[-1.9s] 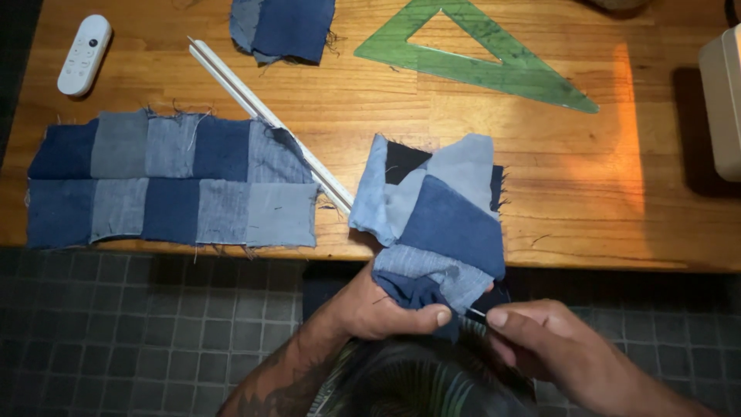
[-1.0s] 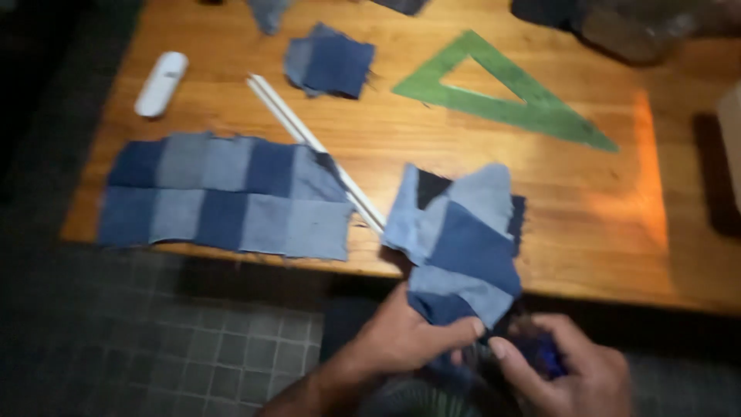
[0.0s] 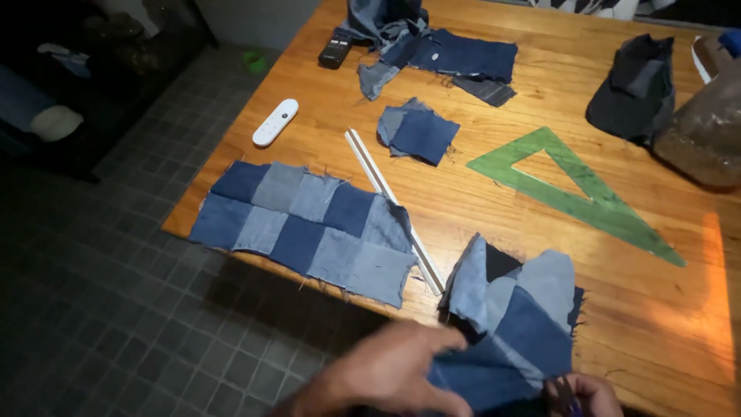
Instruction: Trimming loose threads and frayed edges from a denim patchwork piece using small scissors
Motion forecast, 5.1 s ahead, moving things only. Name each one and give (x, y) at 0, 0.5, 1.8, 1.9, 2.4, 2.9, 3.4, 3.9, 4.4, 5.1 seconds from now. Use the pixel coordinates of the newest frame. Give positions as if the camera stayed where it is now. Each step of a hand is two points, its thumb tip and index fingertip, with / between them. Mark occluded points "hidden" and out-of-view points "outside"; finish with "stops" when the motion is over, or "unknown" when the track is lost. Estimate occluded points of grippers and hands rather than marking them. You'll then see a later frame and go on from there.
irregular denim patchwork piece: (509, 328) (487, 305) (480, 289) (484, 300) (480, 292) (479, 290) (481, 293) (480, 290) (488, 300) (481, 296)
small blue-handled thread snips: (568, 400) (562, 370) (556, 391) outside (503, 407) (500, 396) (497, 393) (494, 391) (513, 390) (516, 402)
left hand: (466, 409)/(459, 362) (520, 403)/(497, 384) (489, 345)/(494, 311) (489, 349)/(498, 323) (476, 339)/(479, 369) (475, 337)/(483, 360) (477, 340)/(482, 384) (474, 340)/(471, 369) (490, 348)/(517, 382) (513, 380)/(515, 346)
right hand: (550, 397)/(558, 396) (539, 352)/(527, 361) (560, 403)/(540, 396) (543, 416)/outside (507, 391)/outside (505, 377)/(482, 392) (492, 390)/(489, 398) (499, 389)/(481, 393) (497, 397)/(518, 375) (524, 391)/outside

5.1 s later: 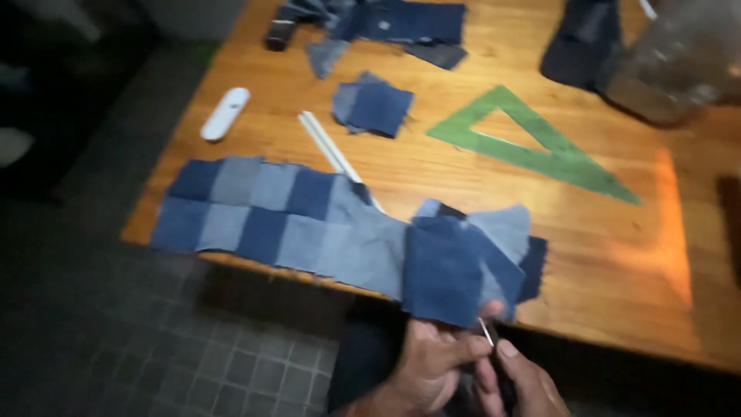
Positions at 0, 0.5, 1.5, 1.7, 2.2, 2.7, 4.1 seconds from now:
left hand: (487, 337)/(490, 305) (455, 308)/(473, 308) (457, 315)/(456, 349) (456, 316)/(476, 343) (456, 317)/(482, 311) (456, 319)/(476, 349) (451, 323)/(467, 350)
right hand: (503, 345)/(479, 397) (489, 347)/(488, 393) (492, 341)/(483, 388) (487, 338)/(487, 387) (489, 339)/(489, 392) (490, 338)/(490, 390) (488, 343)/(492, 394)

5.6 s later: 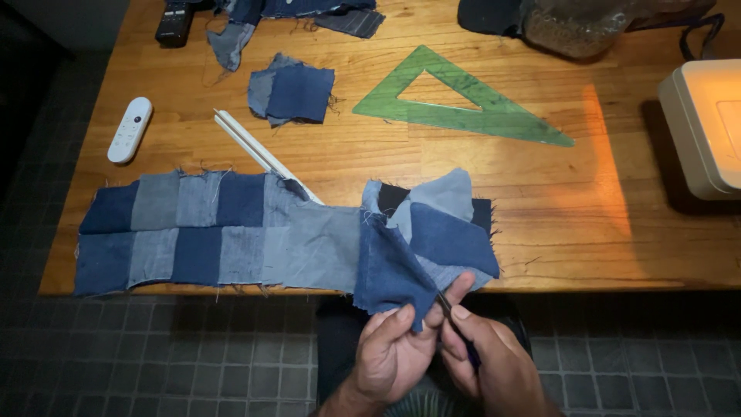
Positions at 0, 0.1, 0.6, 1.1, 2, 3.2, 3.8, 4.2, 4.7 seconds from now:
small blue-handled thread snips: (459, 329) (458, 329) (456, 327) (455, 327) (453, 327) (490, 324) (466, 264) (510, 272) (458, 352)
left hand: (411, 310)/(427, 338) (410, 312)/(418, 342) (409, 314)/(403, 343) (408, 319)/(411, 342) (398, 318)/(424, 261) (387, 324)/(418, 269) (435, 301)/(404, 264) (406, 289)/(431, 292) (409, 291)/(447, 297)
right hand: (452, 309)/(462, 354) (451, 309)/(460, 355) (453, 310)/(459, 357) (451, 311)/(465, 354) (450, 313)/(460, 360) (462, 320)/(474, 334) (445, 275)/(463, 242) (489, 260)/(506, 264) (469, 329)/(446, 350)

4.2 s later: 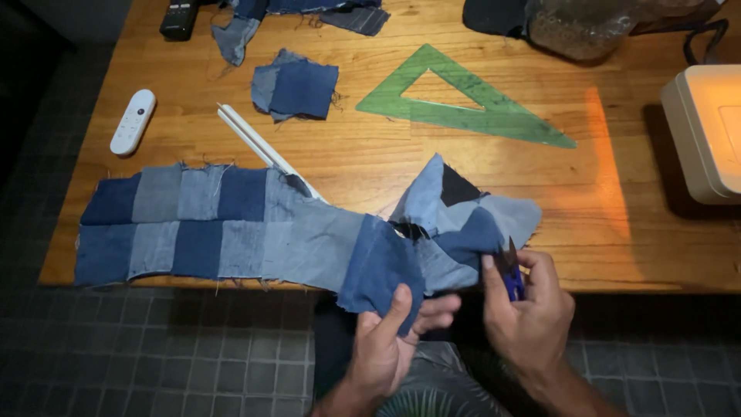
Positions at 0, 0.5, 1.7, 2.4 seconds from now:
small blue-handled thread snips: (511, 272) (456, 351) (455, 332) (454, 320)
left hand: (406, 287)/(431, 290) (410, 288)/(448, 296) (408, 292)/(448, 276) (416, 297)/(454, 279)
right hand: (490, 260)/(507, 264) (468, 327)/(445, 348) (452, 312)/(450, 354) (452, 310)/(457, 348)

